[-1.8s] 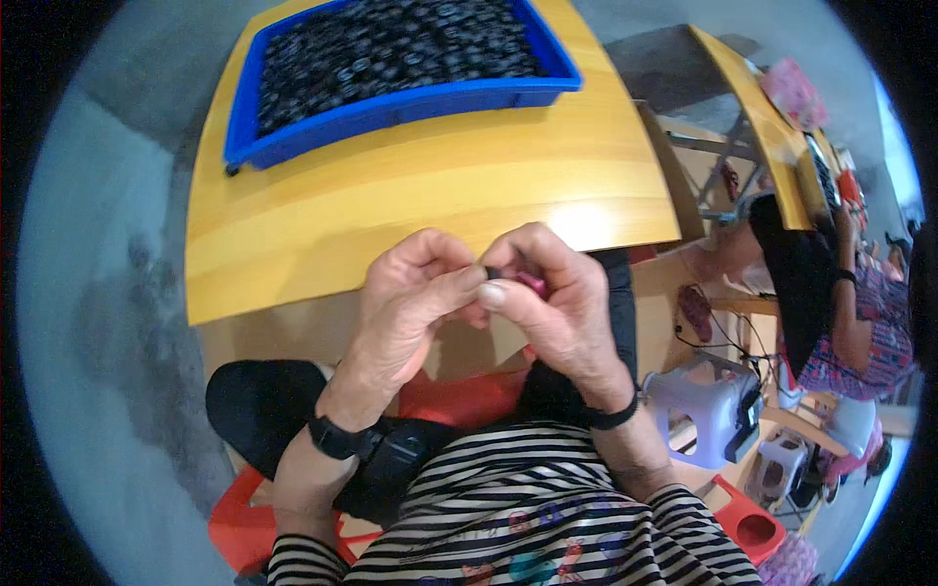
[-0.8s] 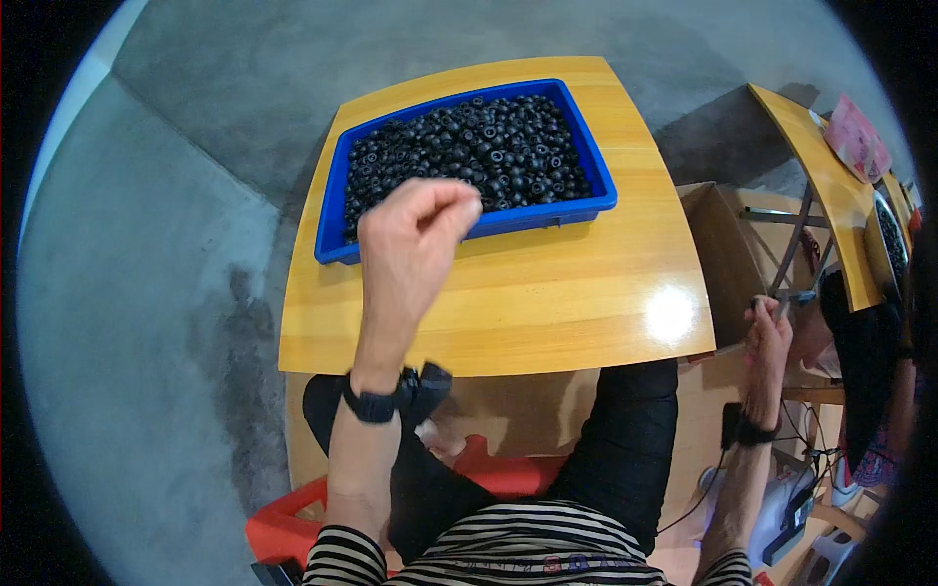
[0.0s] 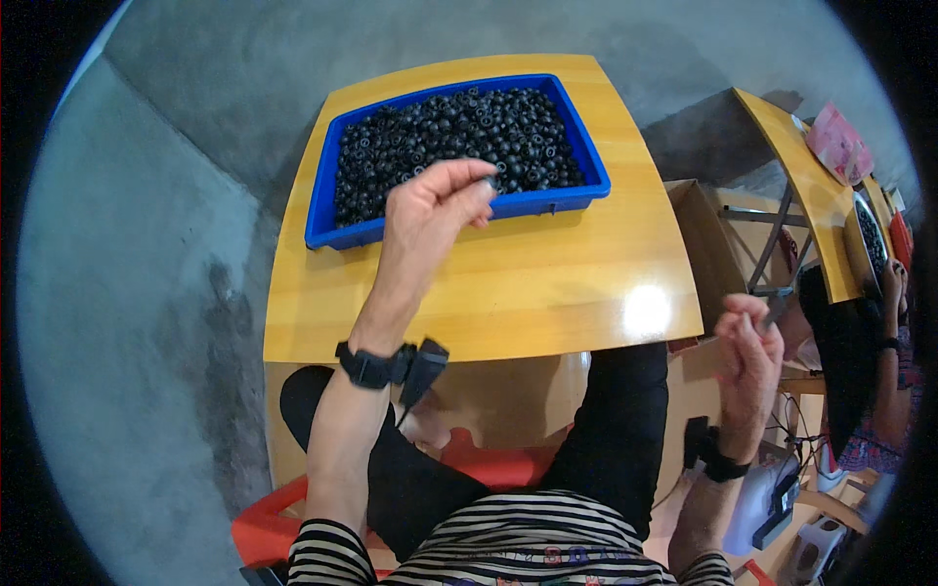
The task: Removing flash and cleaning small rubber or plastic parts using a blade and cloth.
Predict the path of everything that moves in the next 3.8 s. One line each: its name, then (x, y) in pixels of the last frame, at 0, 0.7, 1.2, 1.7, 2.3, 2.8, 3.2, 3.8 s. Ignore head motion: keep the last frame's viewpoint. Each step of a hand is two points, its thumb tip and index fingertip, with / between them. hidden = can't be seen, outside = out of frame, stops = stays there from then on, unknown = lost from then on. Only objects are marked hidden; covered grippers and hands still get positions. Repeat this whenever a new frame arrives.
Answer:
pink-handled utility knife: (768, 319) (518, 339) (521, 355) (543, 334) (569, 329) (543, 329) stops
small black rounded cap: (491, 182) (459, 333) (459, 346) (485, 340) (503, 307) (521, 308) stops
left hand: (491, 191)/(490, 175) (442, 343)/(454, 303) (438, 339)/(466, 340) (467, 331)/(481, 326) (485, 294)/(502, 296) (504, 293)/(516, 294) (503, 295)/(516, 296) (505, 303)/(514, 301)
right hand: (745, 316)/(734, 301) (461, 349)/(468, 325) (463, 363)/(469, 334) (489, 336)/(490, 322) (562, 323)/(550, 305) (533, 334)/(545, 316) stops

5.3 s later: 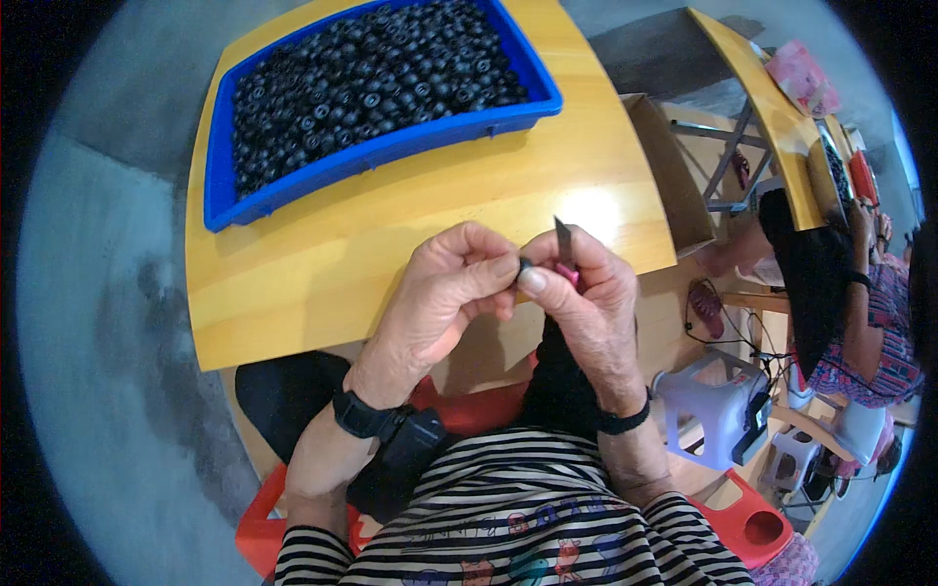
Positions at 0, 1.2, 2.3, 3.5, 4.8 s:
pink-handled utility knife: (566, 265) (714, 214) (484, 170) (494, 200) (460, 249)
small black rounded cap: hidden hidden (390, 172) (425, 223) (433, 223)
left hand: (501, 262)/(501, 255) (400, 115)/(395, 88) (368, 163)/(382, 119) (400, 215)/(419, 210) (406, 216)/(431, 216)
right hand: (526, 270)/(525, 266) (699, 209)/(693, 196) (423, 188)/(423, 138) (430, 224)/(430, 208) (453, 263)/(466, 245)

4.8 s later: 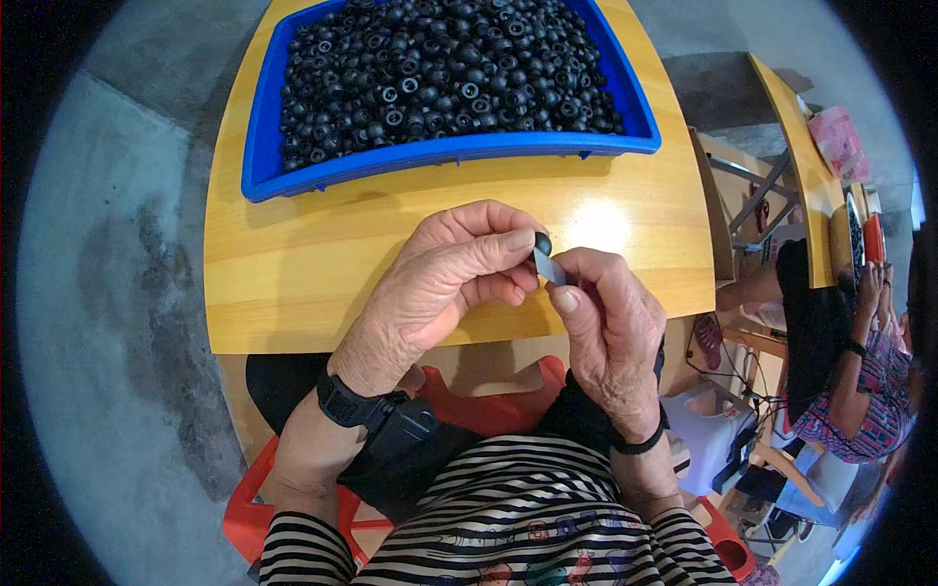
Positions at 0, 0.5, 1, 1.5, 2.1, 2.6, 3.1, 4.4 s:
pink-handled utility knife: (561, 277) (558, 274) (557, 271) (596, 249) (598, 268) (606, 274) (598, 282) (707, 239)
small black rounded cap: (539, 245) (540, 247) (541, 249) (561, 279) (556, 268) (555, 268) (558, 274) hidden
right hand: (553, 290)/(567, 273) (552, 287)/(566, 269) (554, 283)/(563, 270) (607, 244)/(602, 251) (560, 275)/(566, 262) (562, 273)/(564, 251) (561, 280)/(557, 276) (686, 240)/(668, 221)

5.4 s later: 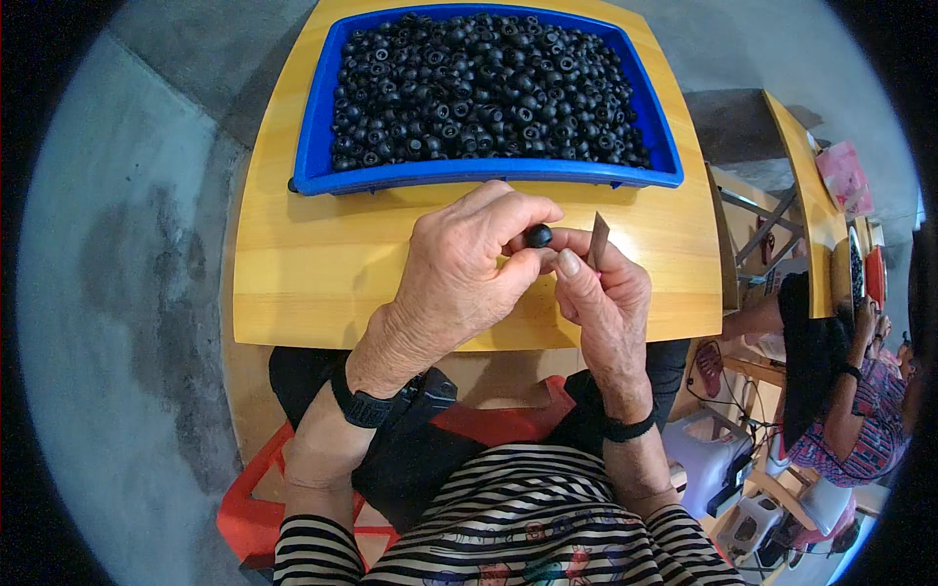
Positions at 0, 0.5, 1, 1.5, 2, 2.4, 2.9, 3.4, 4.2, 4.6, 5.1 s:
pink-handled utility knife: (595, 258) (606, 260) (613, 284) (628, 275) (597, 296) (593, 295) (591, 293) (588, 289) (584, 285) (580, 282) (617, 257)
small black rounded cap: (538, 236) (559, 250) (574, 266) (568, 261) (570, 265) (573, 268) (575, 269) (573, 269) (572, 267) (570, 268) (579, 278)
left hand: (533, 249)/(548, 219) (540, 258)/(576, 207) (559, 260)/(569, 241) (553, 247)/(566, 234) (550, 246)/(562, 245) (552, 252)/(566, 253) (554, 255)/(569, 258) (554, 258)/(567, 258) (554, 259)/(562, 257) (555, 260)/(563, 258) (568, 273)/(569, 269)
right hand: (561, 258)/(549, 242) (570, 260)/(562, 246) (568, 284)/(569, 248) (594, 284)/(591, 252) (592, 305)/(591, 275) (585, 303)/(591, 278) (582, 300)/(589, 280) (580, 295)/(587, 284) (578, 292)/(588, 288) (574, 289)/(584, 288) (622, 267)/(612, 278)

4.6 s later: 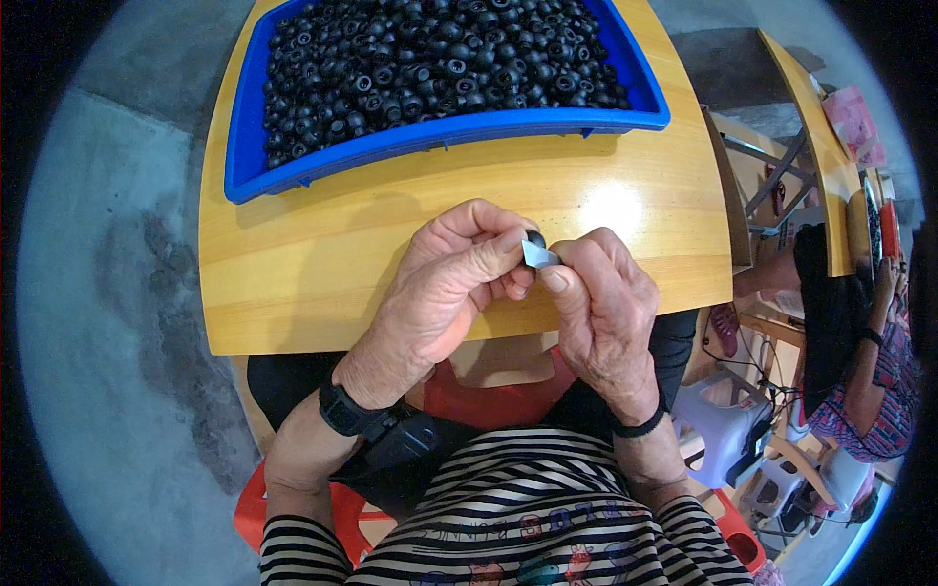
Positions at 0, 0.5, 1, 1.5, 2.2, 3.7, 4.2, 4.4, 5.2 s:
pink-handled utility knife: (550, 258) (596, 222) (602, 251) (606, 258) (625, 282) (596, 320) (597, 315) (600, 293) (624, 305)
small black rounded cap: (532, 243) (542, 255) (554, 265) (546, 263) (563, 279) (575, 294) (574, 295) (582, 316) (577, 321)
left hand: (511, 235)/(523, 232) (526, 250)/(530, 245) (535, 260)/(542, 257) (521, 248)/(533, 250) (540, 259)/(554, 265) (552, 282)/(563, 272) (553, 283)/(566, 274) (561, 302)/(566, 295) (565, 313)/(570, 275)
right hand: (541, 268)/(557, 264) (602, 236)/(593, 247) (551, 272)/(563, 256) (566, 271)/(566, 254) (572, 288)/(581, 267) (585, 331)/(602, 305) (589, 325)/(601, 306) (599, 305)/(607, 292) (587, 319)/(586, 306)

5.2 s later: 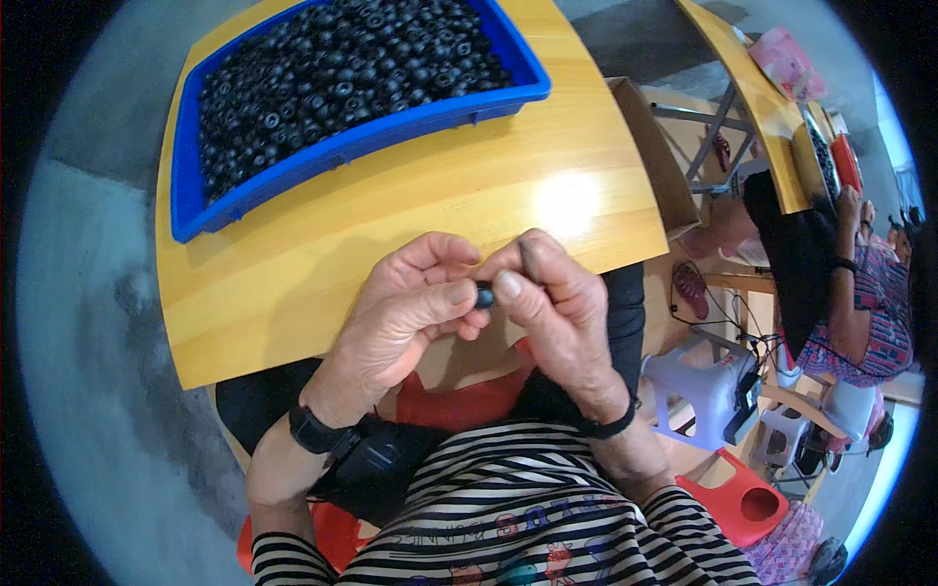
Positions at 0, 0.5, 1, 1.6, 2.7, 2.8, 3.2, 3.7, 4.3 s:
pink-handled utility knife: (528, 270) (564, 282) (555, 289) (541, 322) (524, 307) (524, 307) (536, 286) (553, 330) (701, 184)
small black rounded cap: (482, 294) (503, 297) (498, 298) (494, 283) (501, 293) (501, 293) (504, 298) (506, 317) (678, 182)
left hand: (463, 287)/(470, 253) (484, 293)/(489, 258) (480, 295)/(485, 258) (474, 288)/(477, 251) (482, 299)/(486, 274) (482, 298)/(486, 273) (486, 306)/(492, 276) (493, 322)/(494, 277) (370, 105)/(361, 90)
right hand: (490, 290)/(490, 278) (526, 291)/(508, 277) (503, 301)/(500, 281) (533, 338)/(529, 292) (521, 315)/(527, 295) (522, 315)/(526, 296) (535, 296)/(535, 280) (510, 337)/(515, 290) (687, 187)/(682, 176)

